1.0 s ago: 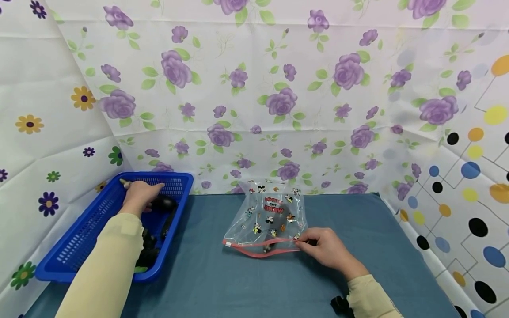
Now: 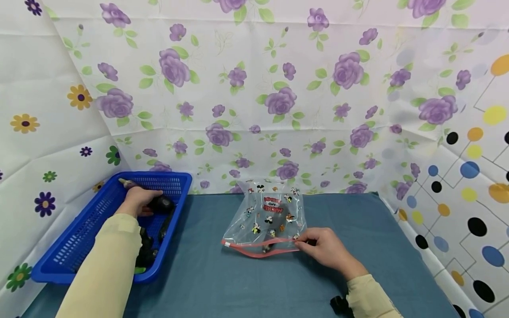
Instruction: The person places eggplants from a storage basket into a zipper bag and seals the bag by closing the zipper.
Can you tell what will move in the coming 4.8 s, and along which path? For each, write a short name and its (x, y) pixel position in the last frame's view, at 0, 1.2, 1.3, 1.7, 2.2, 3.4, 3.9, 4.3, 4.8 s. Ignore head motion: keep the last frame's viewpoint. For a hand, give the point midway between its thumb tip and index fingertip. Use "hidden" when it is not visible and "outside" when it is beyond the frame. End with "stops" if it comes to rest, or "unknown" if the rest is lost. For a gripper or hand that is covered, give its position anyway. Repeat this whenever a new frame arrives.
smooth purple eggplant: (150, 199) (155, 184) (156, 181) (163, 175) (174, 168) (205, 171) (216, 178) (227, 189) (234, 202)
left hand: (152, 191) (155, 180) (158, 179) (168, 175) (177, 167) (204, 163) (215, 170) (227, 180) (234, 193)

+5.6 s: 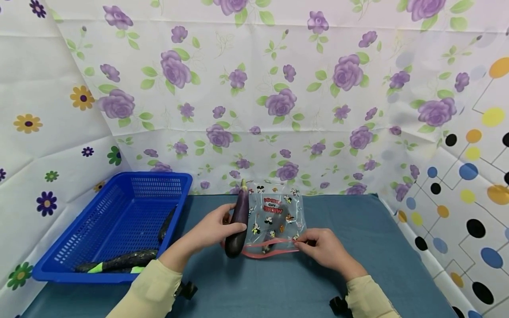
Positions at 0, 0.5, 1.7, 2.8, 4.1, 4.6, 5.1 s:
smooth purple eggplant: (239, 223) (242, 229) (243, 255) (239, 272) (230, 281) (231, 277) (235, 270)
left hand: (239, 212) (243, 217) (246, 244) (242, 264) (236, 272) (235, 268) (239, 263)

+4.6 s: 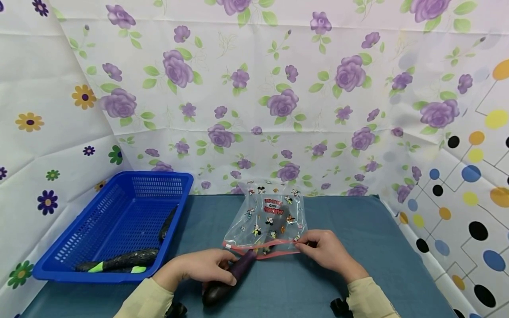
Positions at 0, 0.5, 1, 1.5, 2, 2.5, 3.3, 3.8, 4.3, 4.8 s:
smooth purple eggplant: (231, 277) (236, 270) (239, 267) (240, 266) (241, 266) (242, 265) (245, 262) (247, 261) (249, 258) (250, 256)

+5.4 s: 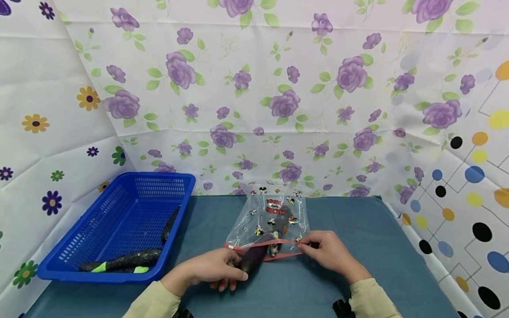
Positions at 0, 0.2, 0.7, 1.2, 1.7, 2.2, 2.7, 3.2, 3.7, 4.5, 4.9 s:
smooth purple eggplant: (256, 253) (258, 251) (260, 248) (262, 245) (264, 241) (265, 238) (264, 236) stops
left hand: (242, 270) (243, 272) (248, 270) (251, 269) (255, 263) (258, 261) (258, 261) (259, 259) (259, 258) (260, 259) (258, 250)

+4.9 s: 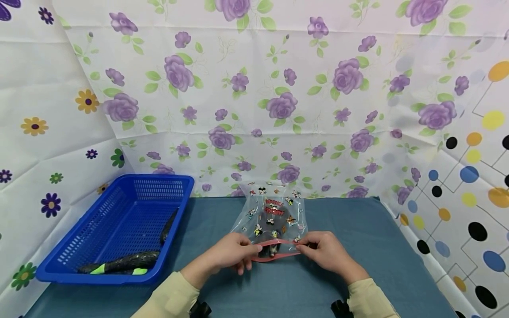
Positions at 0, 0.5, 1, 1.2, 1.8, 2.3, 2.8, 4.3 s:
left hand: (256, 251) (251, 239) (243, 228) (239, 224) (230, 218) (220, 212) (210, 205) (174, 209)

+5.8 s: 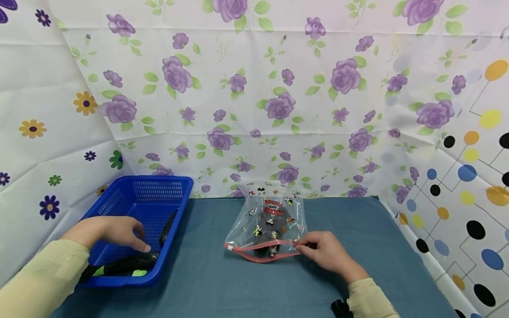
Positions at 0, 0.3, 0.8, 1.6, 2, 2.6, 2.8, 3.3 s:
left hand: (148, 240) (147, 245) (147, 251) (138, 261) (134, 264) (133, 264) (131, 263) (134, 254)

